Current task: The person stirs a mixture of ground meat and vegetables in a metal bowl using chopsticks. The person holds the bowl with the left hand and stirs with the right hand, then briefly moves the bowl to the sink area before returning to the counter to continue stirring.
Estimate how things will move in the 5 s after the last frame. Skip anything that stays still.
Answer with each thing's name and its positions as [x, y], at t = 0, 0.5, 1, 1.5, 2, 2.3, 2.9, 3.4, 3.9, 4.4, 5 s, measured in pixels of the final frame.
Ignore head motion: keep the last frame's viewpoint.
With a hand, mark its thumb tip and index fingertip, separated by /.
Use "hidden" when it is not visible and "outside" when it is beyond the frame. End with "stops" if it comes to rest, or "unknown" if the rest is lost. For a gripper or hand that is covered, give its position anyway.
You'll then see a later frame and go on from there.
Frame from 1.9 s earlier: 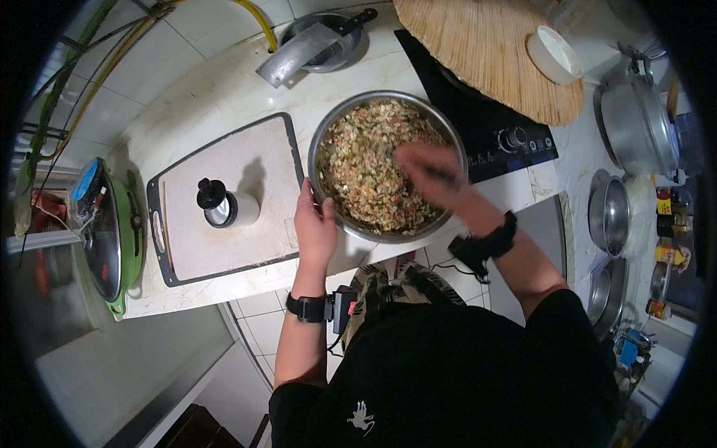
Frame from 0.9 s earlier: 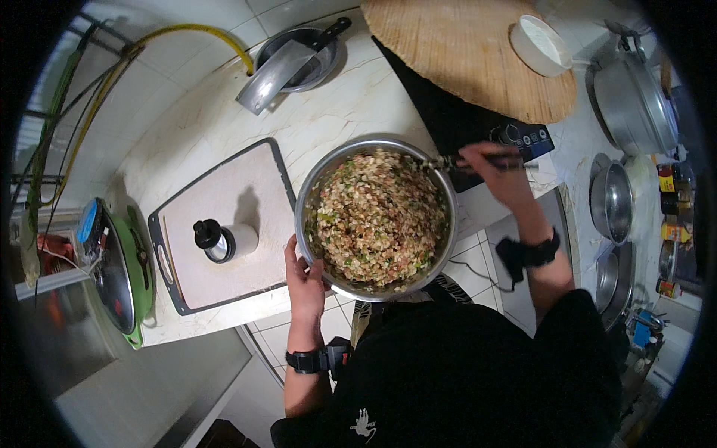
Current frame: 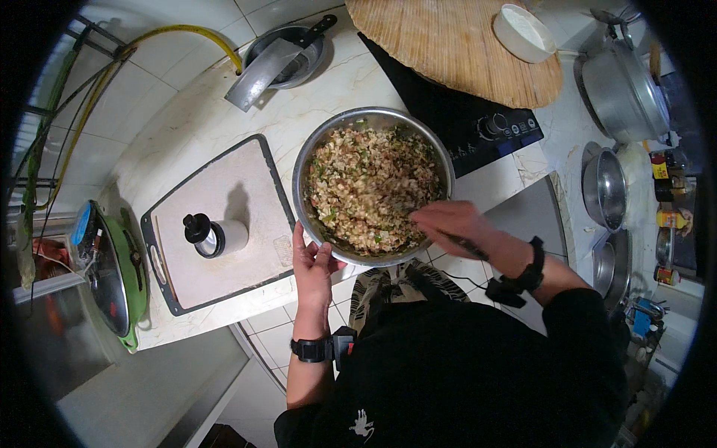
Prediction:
pair of black chopsticks: [439, 230] [433, 191] [398, 230] [433, 195] [451, 171] [445, 126] [464, 189] [411, 189] [411, 235] [429, 177] [453, 119]
left hand: [325, 243]/[300, 221] [332, 245]/[304, 222] [330, 245]/[300, 221] [327, 247]/[298, 221] [313, 237]/[292, 214] [300, 219]/[293, 205] [337, 254]/[315, 232] [336, 252]/[307, 223] [335, 252]/[305, 222] [336, 253]/[306, 225] [296, 212]/[294, 199]
right hand: [415, 209]/[409, 203] [414, 198]/[408, 184] [398, 221]/[392, 221] [400, 196]/[389, 189] [424, 173]/[419, 167] [432, 128]/[427, 124] [436, 190]/[432, 178] [400, 200]/[396, 192] [402, 218]/[393, 213] [403, 199]/[396, 189] [439, 117]/[434, 114]

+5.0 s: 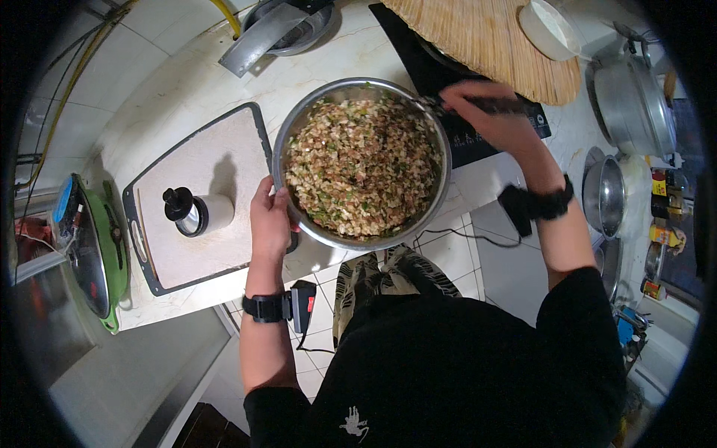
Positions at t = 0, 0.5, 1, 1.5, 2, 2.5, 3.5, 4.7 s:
pair of black chopsticks: [465, 104] [473, 190] [456, 149] [403, 205] [434, 165] [386, 201] [446, 182] [397, 225]
left hand: [286, 189]/[284, 176] [325, 237]/[311, 216] [322, 240]/[308, 224] [320, 240]/[292, 207] [325, 241]/[293, 205] [324, 240]/[291, 204] [322, 237]/[308, 211] [338, 237]/[318, 211]
right hand: [449, 100]/[445, 97] [456, 181]/[451, 172] [441, 144]/[438, 134] [393, 195]/[387, 192] [410, 166]/[402, 159] [389, 192]/[379, 183] [429, 176]/[420, 166] [384, 211]/[373, 204]

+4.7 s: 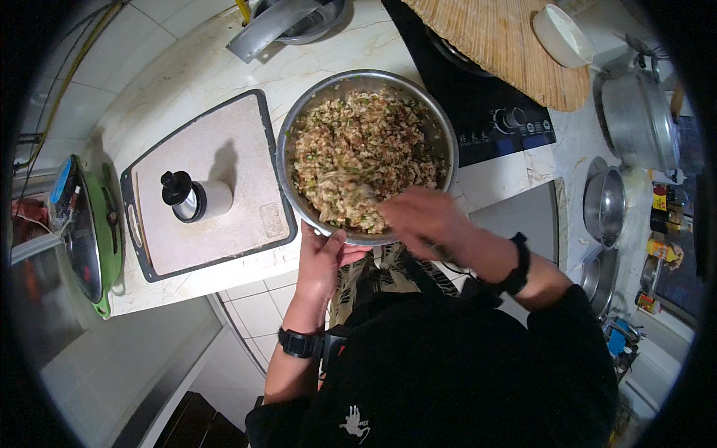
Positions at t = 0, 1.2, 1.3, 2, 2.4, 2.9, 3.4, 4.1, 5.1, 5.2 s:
metal bowl of meat filling: [367, 157] [367, 156] [367, 157] [360, 153] [353, 151] [353, 150] [350, 146] [351, 147] [357, 146] [358, 145]
pair of black chopsticks: [406, 223] [401, 218] [408, 194] [435, 210] [427, 201] [400, 205] [399, 152] [424, 205] [440, 180] [430, 173]
left hand: [342, 231]/[322, 203] [328, 232]/[301, 201] [326, 231]/[299, 200] [327, 225]/[297, 202] [312, 220]/[284, 197] [317, 222]/[285, 198] [314, 216]/[281, 188] [308, 215]/[277, 186] [336, 225]/[292, 194] [337, 226]/[293, 194]
right hand: [393, 207]/[383, 199] [405, 204]/[401, 196] [403, 191]/[400, 182] [401, 210]/[396, 203] [396, 204]/[391, 195] [384, 198]/[378, 191] [385, 174]/[378, 167] [410, 199]/[402, 192] [397, 190]/[390, 177] [396, 186]/[389, 173]

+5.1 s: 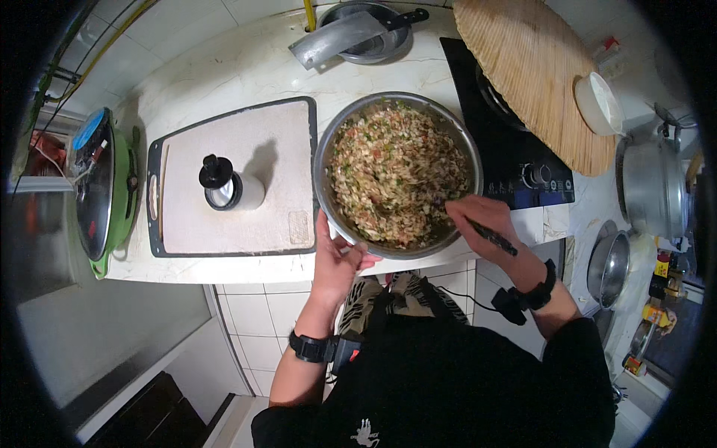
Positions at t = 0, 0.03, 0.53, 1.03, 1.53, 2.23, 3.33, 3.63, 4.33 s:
metal bowl of meat filling: [398, 175] [399, 174] [406, 167] [395, 177] [395, 190] stops
pair of black chopsticks: [470, 223] [463, 215] [423, 227] [415, 250] [457, 241] [460, 225] [419, 249] [427, 228] [456, 242]
left hand: [362, 246]/[324, 207] [364, 246]/[325, 206] [349, 222]/[334, 177] [330, 217]/[316, 171] [334, 240]/[323, 189] [334, 239]/[320, 191] [329, 232]/[310, 185] [328, 233]/[310, 184] [332, 233]/[315, 183]
right hand: [430, 224]/[426, 211] [429, 220]/[425, 207] [427, 225]/[423, 215] [417, 228]/[412, 217] [432, 221]/[428, 211] [469, 212]/[456, 214] [431, 252]/[426, 234] [426, 227]/[423, 214] [450, 248]/[447, 233]

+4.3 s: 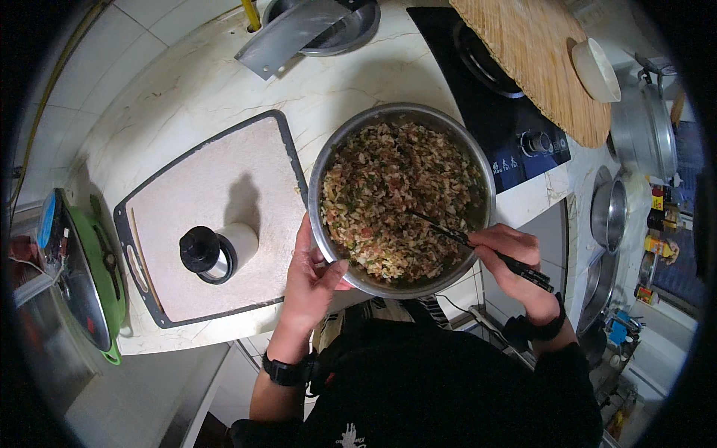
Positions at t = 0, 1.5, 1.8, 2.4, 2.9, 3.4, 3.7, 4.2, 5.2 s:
metal bowl of meat filling: [401, 199] [414, 204] [416, 203] [410, 196] stops
pair of black chopsticks: [482, 249] [507, 222] [461, 246] [469, 203] [447, 271] [490, 128] [507, 253] [503, 198] [477, 233]
left hand: [344, 265]/[309, 212] [334, 275]/[344, 249] [343, 268]/[320, 242] [343, 250]/[311, 219] [341, 249]/[311, 214] [337, 246]/[309, 210] [361, 264]/[337, 235] [356, 271]/[327, 238] [357, 284]/[325, 248]
right hand: [476, 255]/[472, 242] [495, 203]/[491, 194] [452, 231]/[447, 223] [450, 218]/[441, 211] [447, 243]/[441, 237] [476, 133]/[471, 126] [501, 229]/[498, 220] [497, 179]/[483, 181] [484, 232]/[474, 223]

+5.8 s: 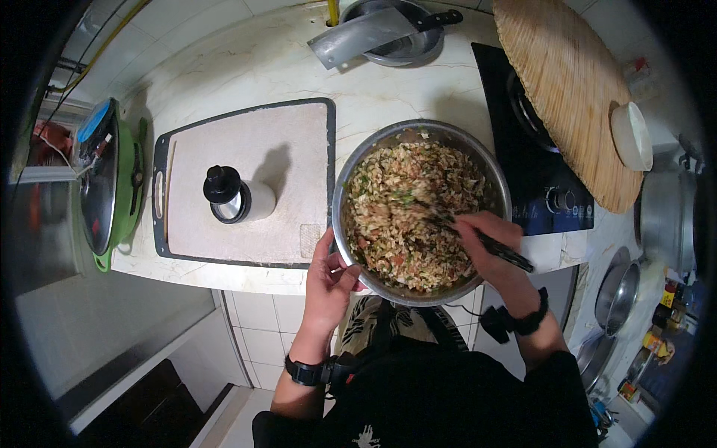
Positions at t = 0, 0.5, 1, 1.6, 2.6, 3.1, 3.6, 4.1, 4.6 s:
pair of black chopsticks: [476, 235] [495, 288] [456, 290] [456, 290] [456, 290] [456, 290] [456, 290] [456, 290] [480, 265]
seasoning jar with black lid: [237, 198] [237, 198] [219, 208] hidden outside hidden hidden hidden hidden
left hand: [356, 270]/[334, 228] [299, 249]/[232, 232] [256, 212]/[217, 194] [526, 420]/[560, 384] [608, 353]/[613, 338] [595, 373]/[600, 362] [569, 370]/[572, 356] [423, 319]/[398, 294] [389, 266]/[348, 246]
right hand: [456, 245]/[457, 228] [459, 276]/[455, 265] [509, 285]/[507, 280] [518, 438]/[578, 423] outside outside unknown

